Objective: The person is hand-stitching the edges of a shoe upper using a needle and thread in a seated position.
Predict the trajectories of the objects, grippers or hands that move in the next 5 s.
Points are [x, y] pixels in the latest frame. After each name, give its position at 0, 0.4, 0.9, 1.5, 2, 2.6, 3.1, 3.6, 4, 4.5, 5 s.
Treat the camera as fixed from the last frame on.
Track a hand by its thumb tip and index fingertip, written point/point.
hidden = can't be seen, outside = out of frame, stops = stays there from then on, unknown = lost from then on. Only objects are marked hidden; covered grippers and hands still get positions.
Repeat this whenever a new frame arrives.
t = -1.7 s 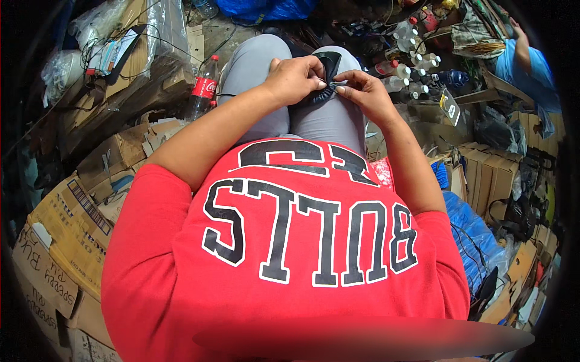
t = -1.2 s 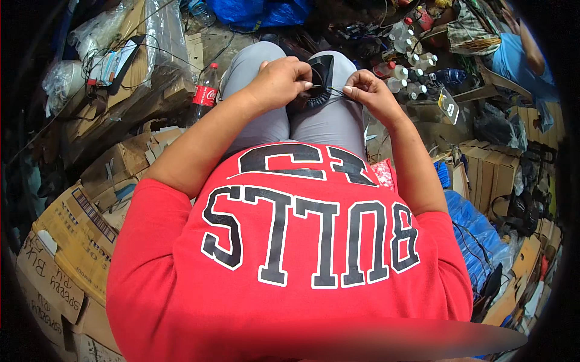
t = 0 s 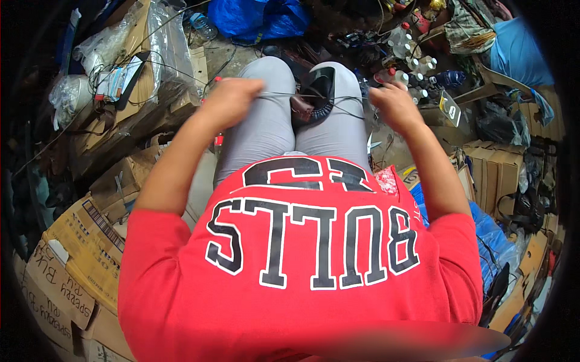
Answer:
black leather shoe upper: [314, 96] [314, 96] [314, 96] [314, 96] [314, 96] [314, 106] [316, 105] [318, 106] [317, 108] [316, 98] [316, 98]
black thread: [333, 99] [338, 96] [345, 105] [334, 103] [332, 100] [341, 102] [339, 105] [337, 110] [325, 103] [325, 103] [344, 100]
left hand: [253, 95]/[254, 93] [312, 82]/[314, 94] [44, 133]/[43, 128] [294, 110]/[291, 100] [165, 90]/[161, 84] [329, 97]/[324, 88] [330, 97]/[330, 91] [326, 100]/[333, 94] [317, 101]/[330, 94] [288, 113]/[290, 97] [265, 33]/[273, 56]
right hand: [376, 104]/[375, 101] [375, 54]/[361, 60] [472, 134]/[472, 128] [349, 114]/[353, 108] [408, 112]/[405, 110] [347, 97]/[344, 91] [343, 105]/[340, 99] [345, 111]/[338, 104] [342, 101]/[340, 100] [344, 114]/[346, 106] [394, 78]/[386, 88]

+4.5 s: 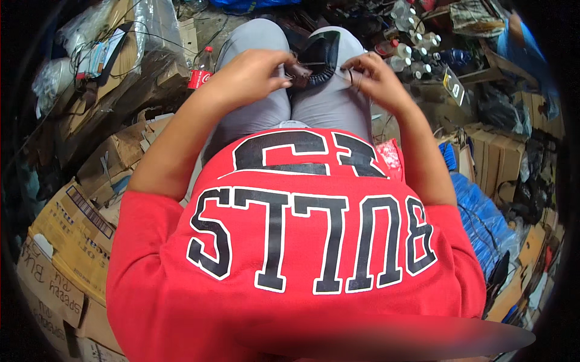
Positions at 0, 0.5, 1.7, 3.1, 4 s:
black thread: [324, 67] [346, 64] [352, 75] [341, 84] [341, 85]
left hand: [283, 77]/[286, 60] outside/[267, 13] [302, 88]/[312, 50] [324, 64]/[335, 58] [326, 64]/[338, 59]
right hand: [346, 80]/[348, 73] [400, 47]/[391, 55] [342, 55]/[349, 62] [352, 78]/[348, 72] [349, 78]/[343, 69]

